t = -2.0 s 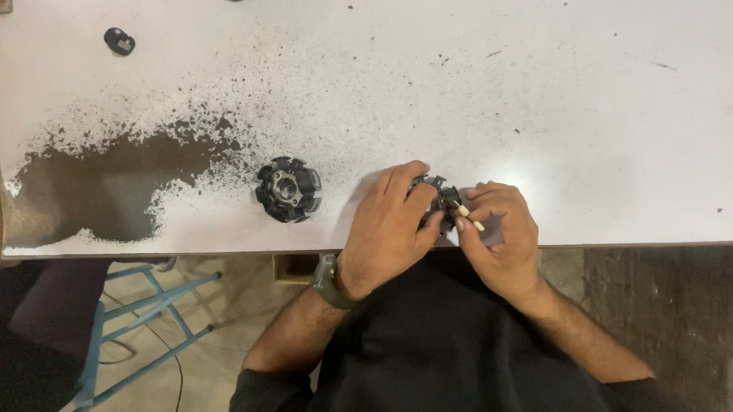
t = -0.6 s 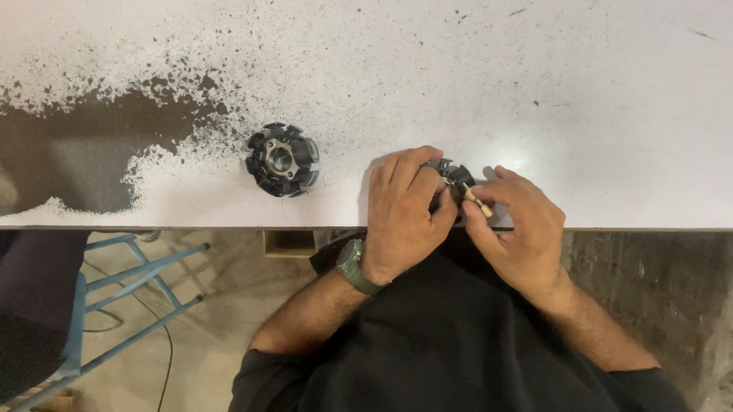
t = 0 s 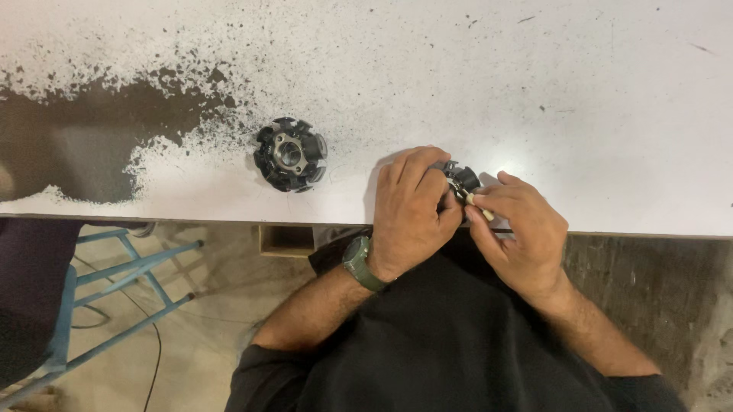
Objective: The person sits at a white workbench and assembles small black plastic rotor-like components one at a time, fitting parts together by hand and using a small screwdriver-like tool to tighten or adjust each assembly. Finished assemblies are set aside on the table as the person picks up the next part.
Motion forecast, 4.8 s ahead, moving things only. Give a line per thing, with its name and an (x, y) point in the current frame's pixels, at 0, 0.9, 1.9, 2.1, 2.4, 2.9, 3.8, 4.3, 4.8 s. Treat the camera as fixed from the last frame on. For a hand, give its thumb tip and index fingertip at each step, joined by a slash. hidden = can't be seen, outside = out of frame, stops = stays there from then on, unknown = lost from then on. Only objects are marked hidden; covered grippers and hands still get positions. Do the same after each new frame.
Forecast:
small blade tool with taped handle: (478, 205) (475, 197) (470, 207) (474, 211) (472, 209) (471, 211) (554, 161) (489, 191) (475, 194)
black stator with metal hub: (450, 191) (440, 193) (451, 197) (454, 197) (451, 198) (455, 199) (643, 65) stops
black stator with metal hub: (289, 153) (289, 153) (289, 153) (289, 153) (289, 153) (289, 153) (349, 162) (449, 190) (439, 187)
left hand: (448, 193)/(443, 189) (426, 186)/(430, 173) (437, 187)/(437, 176) (439, 188)/(437, 179) (439, 188)/(436, 180) (433, 198)/(436, 184) (381, 196)/(344, 105) (448, 207)/(459, 182) (445, 194)/(439, 177)
right hand: (468, 204)/(478, 196) (461, 195)/(474, 183) (455, 203)/(466, 194) (458, 204)/(469, 196) (457, 202)/(467, 194) (454, 200)/(465, 194) (549, 173)/(571, 160) (484, 195)/(498, 182) (466, 193)/(473, 182)

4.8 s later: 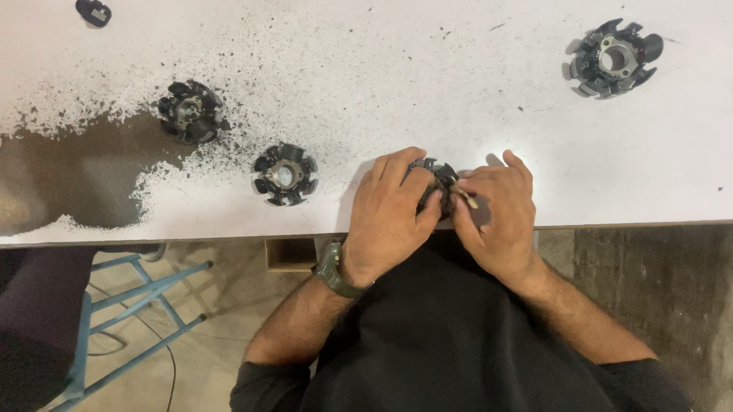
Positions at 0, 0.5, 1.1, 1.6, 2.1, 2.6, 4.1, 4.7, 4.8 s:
small blade tool with taped handle: (465, 196) (459, 201) (465, 198) (464, 202) (466, 199) (463, 202) (463, 202) (465, 208) (465, 211)

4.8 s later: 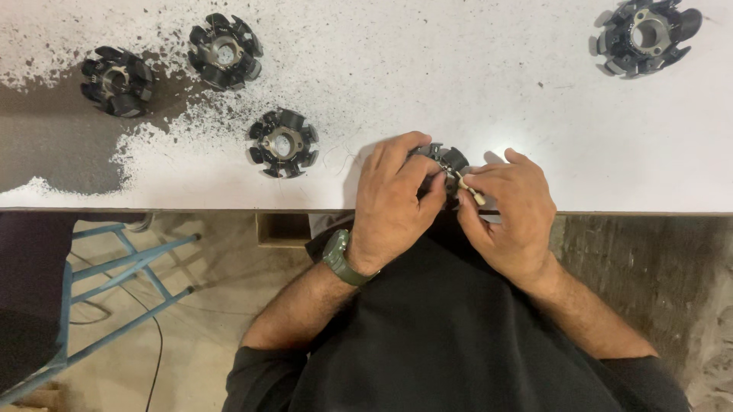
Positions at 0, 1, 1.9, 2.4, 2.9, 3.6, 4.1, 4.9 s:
small blade tool with taped handle: (472, 192) (475, 197) (469, 177) (468, 173) (462, 187) (465, 195) (536, 127) (553, 115)
black stator with metal hub: (438, 176) (446, 177) (419, 174) (411, 174) (423, 180) (444, 175) (523, 126) (557, 112)
left hand: (441, 179)/(433, 170) (435, 180)/(436, 169) (429, 171)/(421, 151) (419, 175)/(424, 161) (425, 169)/(426, 156) (424, 180)/(426, 166) (350, 261)/(353, 254) (273, 196)/(258, 191)
right hand: (462, 190)/(470, 177) (462, 186)/(463, 177) (458, 173)/(469, 162) (454, 173)/(464, 159) (446, 187)/(454, 173) (445, 183)/(452, 176) (528, 129)/(534, 126) (552, 129)/(558, 114)

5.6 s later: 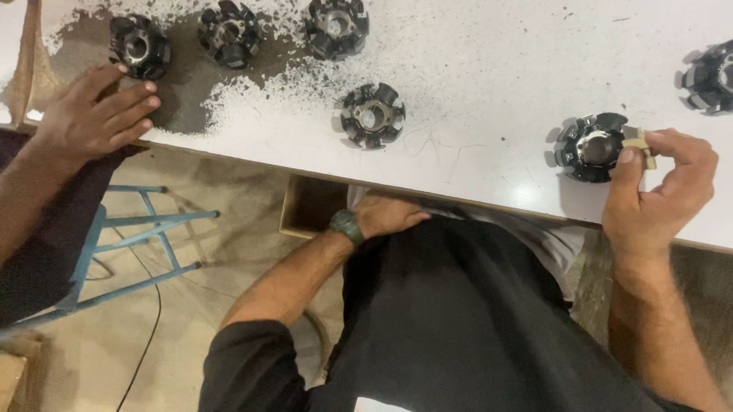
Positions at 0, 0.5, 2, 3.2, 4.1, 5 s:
small blade tool with taped handle: (638, 147) (645, 142) (626, 162) (530, 188) (530, 189) (537, 190)
black stator with metal hub: (370, 116) (370, 116) (436, 192) (508, 172) stops
left hand: (430, 217)/(423, 209) (412, 174)/(414, 168) (446, 231)/(471, 152) (501, 185)/(502, 165) (509, 180)/(504, 170) (503, 175)/(503, 169)
right hand: (634, 161)/(647, 153) (642, 153)/(662, 145) (618, 167)/(640, 158) (520, 191)/(538, 176) (523, 188)/(532, 175) (528, 188)/(536, 177)

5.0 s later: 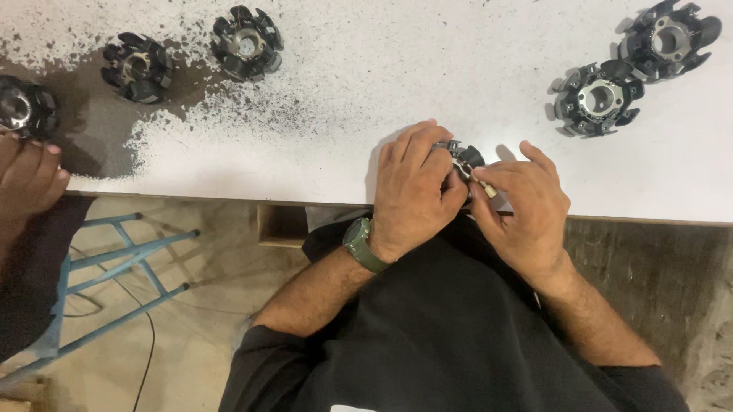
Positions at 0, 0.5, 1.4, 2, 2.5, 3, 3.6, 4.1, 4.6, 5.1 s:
small blade tool with taped handle: (483, 184) (483, 181) (481, 176) (476, 187) (469, 170) (607, 90) (554, 161) (508, 173) (478, 190) (480, 195)
black stator with metal hub: (454, 171) (451, 173) (455, 179) (457, 181) (464, 181) (576, 98) (587, 98) stops
black stator with metal hub: (246, 44) (246, 44) (246, 44) (246, 44) (246, 44) (255, 37) (377, 130) (452, 179) (447, 180) (453, 181)
left hand: (450, 172)/(448, 167) (444, 166)/(437, 155) (441, 158)/(443, 146) (434, 169)/(439, 155) (445, 178)/(447, 163) (309, 39)/outside (383, 167)/(392, 76) (465, 209)/(463, 166) (443, 182)/(443, 165) (450, 185)/(452, 173)
right hand: (476, 182)/(479, 172) (477, 181)/(482, 169) (469, 176)/(480, 164) (463, 182)/(472, 174) (469, 177)/(471, 170) (606, 98)/(613, 97) (544, 165)/(568, 156) (502, 179)/(521, 164) (470, 194)/(478, 180) (470, 195)/(477, 183)

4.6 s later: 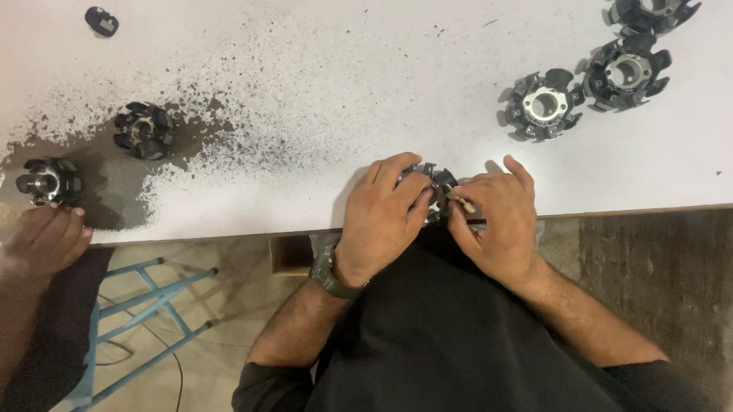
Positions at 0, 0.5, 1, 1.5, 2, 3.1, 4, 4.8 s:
small blade tool with taped handle: (462, 200) (463, 205) (467, 201) (465, 203) (473, 188) (464, 202) (468, 215) (511, 172)
black stator with metal hub: (428, 195) (432, 195) (436, 194) (436, 195) (433, 195) (445, 199) (451, 194) (551, 94)
black stator with metal hub: (143, 130) (143, 130) (143, 130) (143, 130) (143, 130) (143, 130) (143, 130) (401, 182)
left hand: (427, 197)/(425, 181) (433, 199)/(432, 188) (436, 195)/(432, 186) (433, 194)/(427, 190) (426, 186)/(430, 173) (424, 195)/(424, 185) (200, 96)/(107, 78) (440, 206)/(400, 133)
right hand: (455, 205)/(459, 191) (455, 206)/(457, 194) (460, 204)/(463, 191) (460, 203)/(462, 192) (461, 189)/(467, 177) (453, 202)/(458, 193) (459, 214)/(459, 209) (509, 174)/(522, 162)

